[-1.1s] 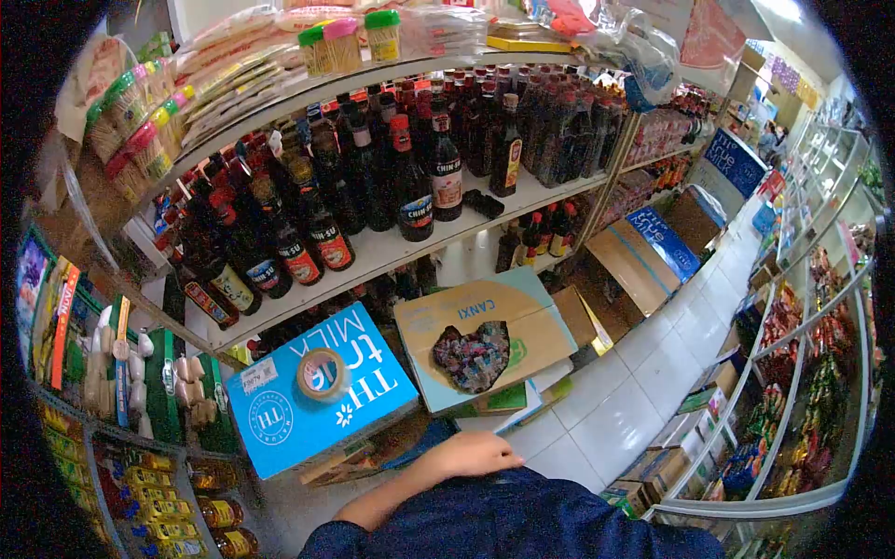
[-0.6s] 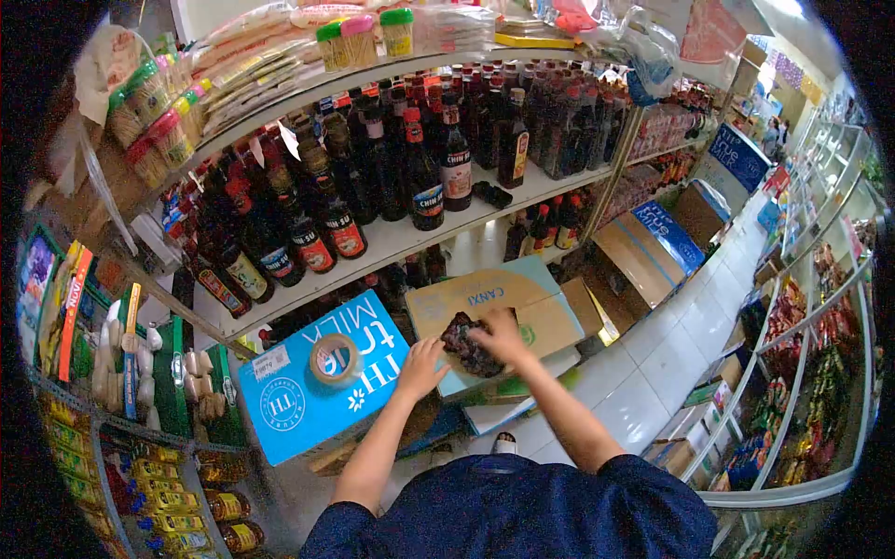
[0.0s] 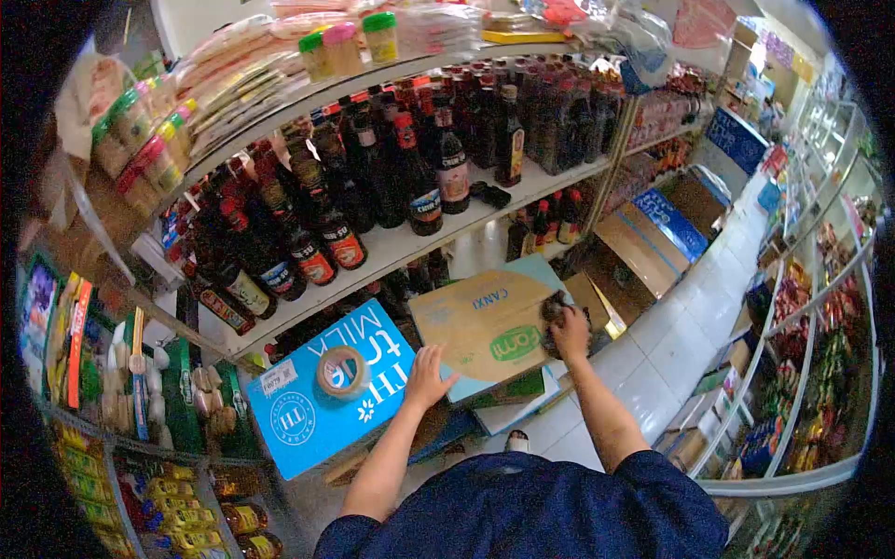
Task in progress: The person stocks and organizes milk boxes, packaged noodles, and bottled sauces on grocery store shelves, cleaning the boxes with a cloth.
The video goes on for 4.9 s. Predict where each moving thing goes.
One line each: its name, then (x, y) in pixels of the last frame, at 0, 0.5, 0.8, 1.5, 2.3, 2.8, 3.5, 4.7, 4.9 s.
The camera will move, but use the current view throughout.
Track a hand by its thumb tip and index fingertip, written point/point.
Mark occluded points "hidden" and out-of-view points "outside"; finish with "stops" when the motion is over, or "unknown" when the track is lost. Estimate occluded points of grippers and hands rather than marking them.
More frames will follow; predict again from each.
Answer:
dark patterned cloth: (562, 321) (517, 342) (501, 336) (542, 324) (480, 334) (537, 307) (524, 290) (441, 324) (488, 318)
left hand: (456, 375)/(443, 343) (448, 366)/(433, 339) (444, 362)/(424, 335) (438, 360)/(419, 334) (438, 358)/(427, 342) (440, 360)/(428, 342) (434, 361)/(427, 359) (441, 364)/(424, 339) (442, 365)/(425, 339)
right hand: (550, 328)/(557, 312) (510, 355)/(512, 338) (487, 343)/(486, 319) (517, 327)/(529, 316) (466, 344)/(472, 325) (521, 314)/(530, 292) (505, 295)/(509, 274) (432, 343)/(426, 318) (482, 332)/(482, 306)

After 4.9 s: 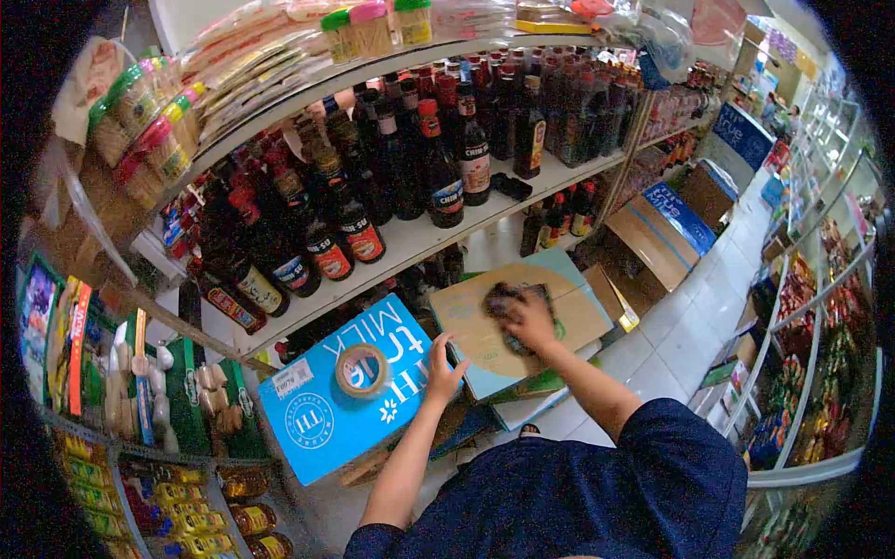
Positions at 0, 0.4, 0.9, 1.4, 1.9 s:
dark patterned cloth: (517, 313) (496, 339) (562, 349) (515, 355) (560, 347)
left hand: (467, 361)/(450, 335) (470, 362)/(452, 335) (479, 365)/(472, 349) (475, 362)/(470, 352) (497, 388)/(485, 368)
right hand: (507, 327)/(507, 301) (489, 354)/(492, 328) (543, 357)/(560, 338) (498, 372)/(508, 345) (548, 366)/(551, 344)

